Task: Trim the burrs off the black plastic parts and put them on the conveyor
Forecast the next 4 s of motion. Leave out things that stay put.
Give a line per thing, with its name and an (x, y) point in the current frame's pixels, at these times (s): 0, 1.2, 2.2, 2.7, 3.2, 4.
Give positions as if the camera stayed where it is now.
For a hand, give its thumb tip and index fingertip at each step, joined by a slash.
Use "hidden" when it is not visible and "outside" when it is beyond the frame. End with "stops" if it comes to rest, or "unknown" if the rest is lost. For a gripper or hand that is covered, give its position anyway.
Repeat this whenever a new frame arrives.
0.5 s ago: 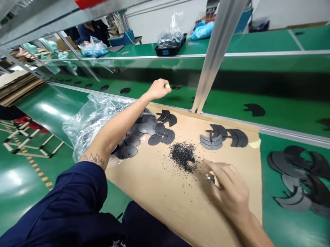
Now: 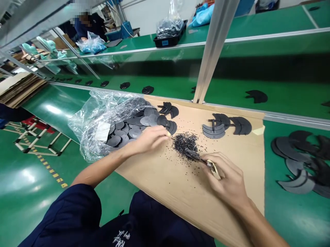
yellow-handled cutters: (212, 167) (229, 161) (218, 165) (215, 172) (216, 174) (212, 173)
black crescent plastic part: (192, 155) (207, 159) (201, 160) (197, 161) (197, 163) (194, 166)
black oval plastic disc: hidden (183, 140) (190, 155) (189, 157) (189, 160) (187, 165)
left hand: (168, 137)/(169, 141) (190, 143)/(188, 131) (196, 157)/(202, 148) (199, 165)/(203, 154) (197, 165)/(206, 156) (199, 170)/(200, 160)
right hand: (204, 161)/(201, 160) (210, 157)/(208, 155) (203, 159)/(204, 157) (205, 164)/(201, 161) (203, 167)/(200, 163) (202, 166)/(198, 163)

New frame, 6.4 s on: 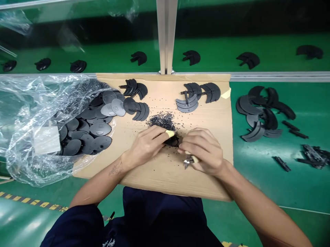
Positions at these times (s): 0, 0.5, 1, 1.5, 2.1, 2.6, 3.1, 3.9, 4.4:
yellow-handled cutters: (190, 161) (187, 142) (188, 144) (188, 143) (189, 135) (202, 139) (198, 144) (200, 137) (201, 133)
black crescent plastic part: (173, 141) (177, 147) (177, 148) (176, 145) (176, 140) (177, 133) (167, 129) (104, 63) (104, 63)
black oval plastic disc: (170, 141) (170, 145) (170, 147) (170, 145) (170, 141) (169, 134) (161, 130) (103, 63) (103, 63)
left hand: (162, 137)/(172, 135) (164, 142)/(177, 140) (167, 143)/(178, 140) (168, 143)/(178, 139) (167, 139)/(176, 134) (172, 136)/(175, 129) (159, 121)/(161, 122) (92, 51)/(86, 46) (102, 52)/(98, 52)
right hand: (181, 145)/(178, 147) (185, 136)/(180, 134) (186, 134)/(183, 134) (191, 134)/(184, 136) (194, 131)/(186, 129) (186, 134)/(185, 135) (191, 137)/(185, 136) unknown

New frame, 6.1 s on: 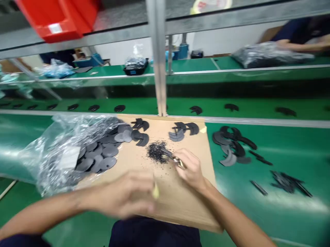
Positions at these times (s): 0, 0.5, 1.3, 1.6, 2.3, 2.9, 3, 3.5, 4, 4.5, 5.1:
yellow-handled cutters: (178, 162) (181, 161) (181, 159) (184, 156) (185, 150) (182, 152) (180, 151) (179, 155) (179, 155) (177, 155) (180, 154)
black crescent plastic part: (167, 153) (165, 148) (174, 146) (179, 150) (179, 155) (177, 162) (176, 163) (179, 168) (179, 167) (178, 167) (176, 169)
black oval plastic disc: hidden hidden hidden hidden (125, 133) (157, 144) (158, 144) (160, 152) (161, 153) (160, 153) (160, 155)
right hand: (176, 156)/(171, 157) (174, 157)/(173, 157) (171, 153)/(172, 154) (171, 150)/(174, 151) (173, 147)/(178, 152) (169, 149)/(172, 152) (168, 149)/(171, 152) (167, 151)/(170, 154) (166, 153)/(170, 155) (164, 154)/(169, 155) (166, 155)/(168, 151)

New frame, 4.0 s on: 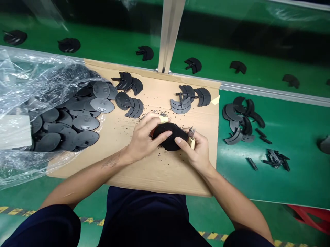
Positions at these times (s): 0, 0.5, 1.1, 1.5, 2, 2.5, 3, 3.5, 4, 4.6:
yellow-handled cutters: (192, 139) (191, 140) (196, 140) (191, 148) (187, 149) (187, 148) (188, 150) (195, 136) (182, 142) (182, 144)
black crescent plastic part: (176, 138) (175, 138) (172, 139) (173, 144) (172, 145) (172, 146) (172, 146) (166, 139) (170, 144) (170, 146)
black oval plastic disc: (165, 134) (165, 135) (164, 138) (164, 142) (164, 143) (163, 146) (163, 145) (160, 140) (165, 145) (164, 146)
left hand: (171, 130)/(169, 123) (171, 131)/(164, 135) (171, 137)/(164, 138) (173, 147)/(176, 133) (173, 147)/(181, 133) (172, 146)/(176, 138) (175, 151)/(178, 138) (164, 135)/(172, 131) (164, 140)/(172, 139) (168, 146)/(173, 143)
right hand: (174, 136)/(176, 136) (173, 139)/(176, 136) (174, 140)/(176, 132) (176, 144)/(173, 140) (174, 144)/(171, 141) (173, 145)/(170, 142) (172, 145)/(171, 144) (182, 133)/(179, 130) (180, 135)/(176, 137) (182, 135)/(178, 137)

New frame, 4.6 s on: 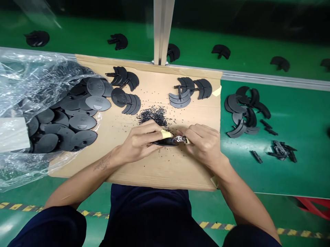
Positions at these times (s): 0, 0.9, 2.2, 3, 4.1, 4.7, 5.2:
yellow-handled cutters: (182, 139) (189, 140) (178, 141) (180, 131) (187, 126) (182, 140) (197, 127)
black crescent plastic part: (169, 142) (165, 131) (172, 144) (156, 114) (54, 29) stops
black oval plastic disc: (163, 142) (160, 131) (164, 143) (150, 115) (51, 30) stops
black crescent plastic part: (118, 41) (118, 41) (118, 41) (118, 41) (105, 39) (165, 133) (181, 129)
left hand: (168, 142)/(173, 139) (156, 128)/(166, 125) (168, 144)/(174, 137) (146, 111)/(146, 119) (95, 31)/(98, 31) (154, 125)/(155, 128) (105, 108)/(104, 107)
right hand: (182, 130)/(178, 133) (177, 135)/(175, 134) (178, 133)/(174, 133) (174, 129)/(177, 120) (189, 122)/(182, 106) (178, 135)/(171, 134) (179, 125)/(189, 133)

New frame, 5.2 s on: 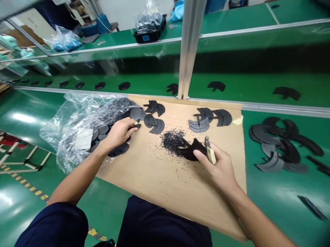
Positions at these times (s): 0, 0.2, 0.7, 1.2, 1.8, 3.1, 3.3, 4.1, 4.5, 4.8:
yellow-handled cutters: (210, 151) (207, 149) (205, 152) (205, 150) (203, 152) (203, 159) (204, 160) (202, 163) (201, 154) (196, 156)
black crescent plastic part: (194, 150) (190, 151) (192, 155) (190, 153) (191, 153) (189, 155) (189, 156) (187, 159) (180, 151) (183, 155)
black oval plastic disc: (134, 127) (164, 143) (180, 149) (178, 142) (181, 148) (178, 151) (179, 152) (178, 154) (174, 149) (176, 153)
left hand: (137, 128)/(136, 128) (165, 141)/(163, 134) (186, 148)/(183, 144) (180, 140)/(177, 130) (182, 145)/(178, 140) (183, 155)/(184, 149) (185, 157)/(186, 147) (185, 157)/(189, 150) (182, 154)/(186, 146) (182, 156)/(188, 149)
right hand: (193, 147)/(203, 156) (192, 148)/(199, 153) (190, 151)/(189, 150) (190, 149)/(193, 151) (188, 150)/(189, 149) (188, 154)/(190, 152) (189, 155)/(190, 154) (188, 158)/(189, 158) (194, 151)/(190, 146) (193, 153)/(189, 146)

